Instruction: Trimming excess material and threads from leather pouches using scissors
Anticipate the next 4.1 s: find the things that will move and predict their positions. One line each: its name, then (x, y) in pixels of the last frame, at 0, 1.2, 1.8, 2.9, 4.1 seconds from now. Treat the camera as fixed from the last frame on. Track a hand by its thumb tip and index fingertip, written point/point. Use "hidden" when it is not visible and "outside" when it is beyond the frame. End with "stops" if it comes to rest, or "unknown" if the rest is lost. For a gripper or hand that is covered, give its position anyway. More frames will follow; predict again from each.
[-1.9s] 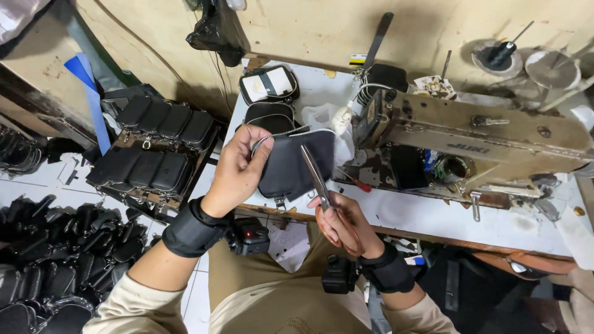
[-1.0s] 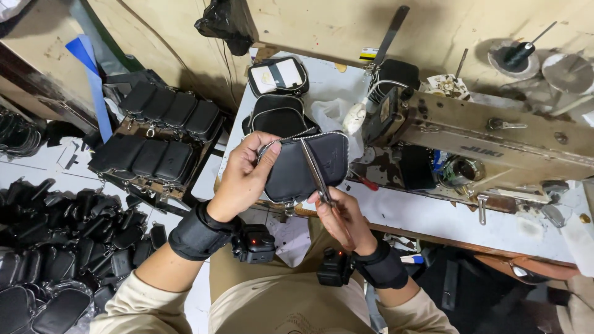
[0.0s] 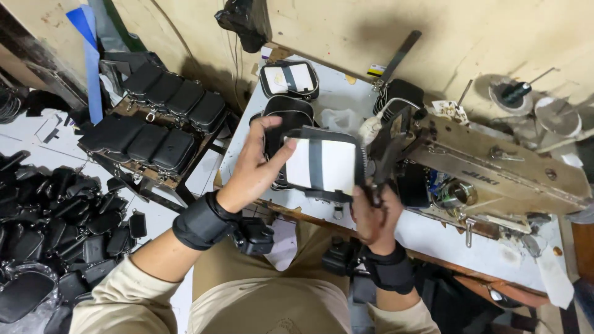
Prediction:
orange-handled scissors: (378, 186) (342, 205) (341, 205) (377, 181) (359, 176)
black zip pouch with white back: (322, 164) (317, 170) (321, 172) (322, 149) (309, 46)
left hand: (294, 144)/(280, 122) (301, 158)/(307, 143) (300, 161)/(306, 147) (288, 156)/(291, 146) (276, 78)/(270, 74)
right hand: (356, 189)/(358, 188) (347, 212)/(323, 207) (339, 211)/(324, 208) (363, 178)/(359, 181) (345, 182)/(347, 180)

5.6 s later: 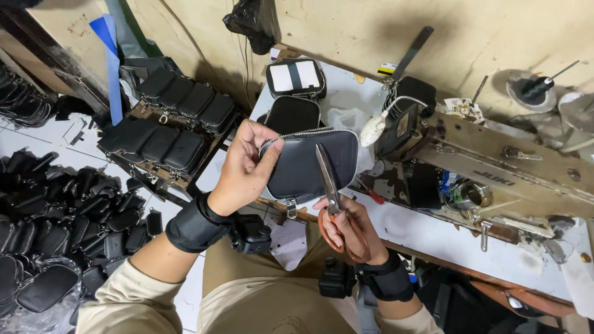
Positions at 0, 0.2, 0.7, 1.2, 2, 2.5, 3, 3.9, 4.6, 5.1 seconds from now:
orange-handled scissors: (334, 204) (330, 204) (332, 204) (349, 203) (352, 196) (374, 190) (332, 205) (332, 207) (333, 206) (345, 205)
black zip pouch with white back: (311, 164) (310, 167) (316, 172) (311, 172) (310, 167) (304, 169) (304, 174) (305, 175) (307, 177) (305, 170)
left hand: (276, 143)/(273, 137) (280, 148)/(278, 142) (284, 154)/(283, 148) (277, 151)/(275, 145) (274, 148)/(258, 125) (283, 156)/(284, 148) (279, 161)/(285, 141) (282, 164)/(299, 149) (282, 164)/(300, 146) (282, 156)/(297, 134)
right hand: (338, 210)/(314, 208) (337, 209)/(311, 208) (333, 210)/(312, 208) (325, 212)/(332, 199) (334, 191)/(337, 199) (353, 190)/(364, 177) (328, 214)/(316, 208) (336, 212)/(314, 210) (329, 214)/(317, 205) (339, 217)/(328, 211)

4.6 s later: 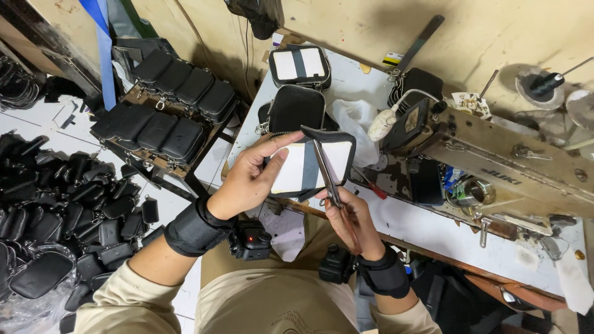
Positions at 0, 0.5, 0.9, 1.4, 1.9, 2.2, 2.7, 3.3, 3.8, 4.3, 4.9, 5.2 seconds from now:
orange-handled scissors: (334, 197) (346, 196) (362, 204) (357, 221) (359, 208) (359, 202) (351, 190) (339, 181) (337, 186) (340, 182) (328, 169) (374, 164)
black zip pouch with white back: (310, 164) (308, 161) (275, 60) (283, 40) (315, 48) stops
black zip pouch with white back: (297, 109) (297, 109) (297, 109) (297, 109) (297, 109) (302, 96) (318, 99) (332, 126) (332, 123) (334, 126) (329, 121) (326, 136)
left hand: (282, 152)/(302, 133) (283, 143)/(299, 120) (246, 58)/(240, 34) (260, 35)/(256, 28) (276, 75)/(271, 73) (283, 134)/(268, 137) (282, 99)/(284, 89) (285, 119)/(294, 113) (283, 122)/(291, 116) (284, 126)/(291, 120) (312, 138)/(308, 121) (305, 140)/(301, 126)
right hand: (329, 204)/(317, 195) (339, 207)/(329, 201) (356, 211)/(346, 208) (351, 227)/(345, 227) (349, 217)/(346, 211) (349, 208)/(347, 203) (343, 199)/(334, 195) (347, 184)/(319, 185) (335, 192)/(319, 190) (335, 190)/(322, 187) (324, 178)/(327, 169) (348, 172)/(353, 179)

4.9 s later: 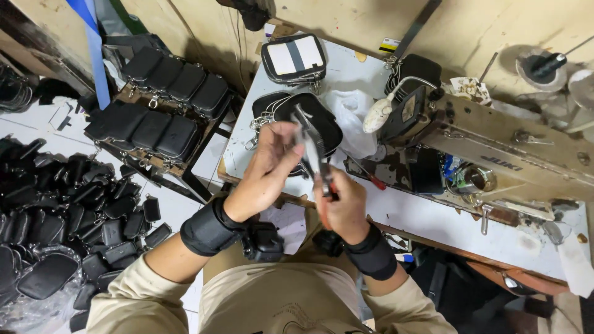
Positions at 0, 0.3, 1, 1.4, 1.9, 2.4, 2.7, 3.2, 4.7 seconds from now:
orange-handled scissors: (319, 176) (367, 169) (331, 197) (332, 194) (335, 194) (332, 197) (331, 196) (339, 199) (350, 204)
black zip pouch with white back: (307, 144) (308, 157) (301, 160) (298, 162) (294, 166) (296, 167) (294, 166) (280, 146) (316, 57)
left hand: (299, 148)/(296, 129) (293, 149)/(288, 134) (289, 153)/(288, 137) (285, 155)/(284, 136) (288, 155)/(287, 139) (288, 158)/(287, 137) (289, 158)/(286, 137) (272, 140)/(269, 120) (290, 118)/(282, 101)
right hand: (316, 185)/(318, 176) (340, 179)/(346, 186) (336, 206)/(312, 201) (326, 204)/(318, 197) (321, 199)/(322, 192) (323, 205)/(319, 198) (322, 203)/(319, 198) (332, 209)/(325, 205) (342, 210)/(339, 206)

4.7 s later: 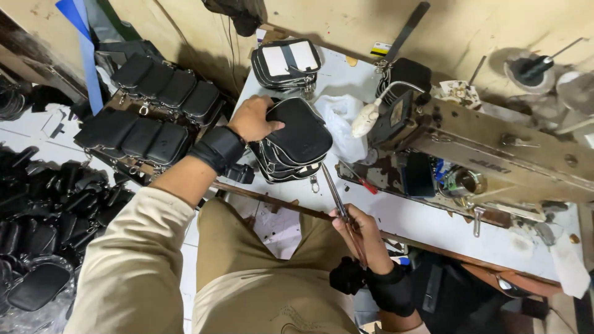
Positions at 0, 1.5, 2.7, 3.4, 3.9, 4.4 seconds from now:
orange-handled scissors: (343, 213) (340, 200) (356, 173) (383, 189) (327, 218) (332, 215)
black zip pouch with white back: (299, 130) (318, 171) (325, 161) (302, 187) (305, 189) (306, 190)
left hand: (283, 124)/(274, 106) (281, 175)/(283, 154) (316, 210)/(322, 177) (288, 172)/(289, 153) (291, 174)/(290, 156) (291, 174)/(290, 159)
right hand: (335, 220)/(332, 216) (347, 205)/(320, 203) (323, 180)/(334, 172) (371, 192)/(350, 187) (338, 227)/(305, 225) (341, 226)/(310, 221)

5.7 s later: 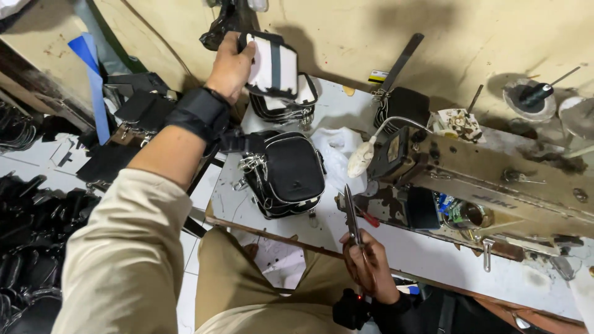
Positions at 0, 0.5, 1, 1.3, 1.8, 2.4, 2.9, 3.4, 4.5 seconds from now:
orange-handled scissors: (355, 237) (354, 241) (351, 241) (351, 238) (354, 241) (355, 244) (346, 243) (342, 239) (347, 225)
black zip pouch with white back: (271, 67) (317, 100) stops
black zip pouch with white back: (294, 168) (294, 168) (294, 168) (294, 168) (311, 166) (376, 209) (414, 258) (424, 257) (385, 255)
left hand: (252, 42)/(251, 42) (272, 138)/(268, 131) (288, 181)/(277, 189) (288, 167)/(277, 166) (302, 167)/(301, 134) (312, 166)/(313, 154) (311, 191)/(311, 177) (310, 190)/(308, 178) (300, 192)/(304, 177)
right hand: (351, 244)/(341, 245) (349, 247)/(341, 245) (347, 247)/(337, 247) (345, 243)/(335, 241) (349, 248)/(340, 245) (357, 249)/(335, 246) (355, 245)/(324, 244) (351, 244)/(323, 241) (316, 236)/(331, 215)

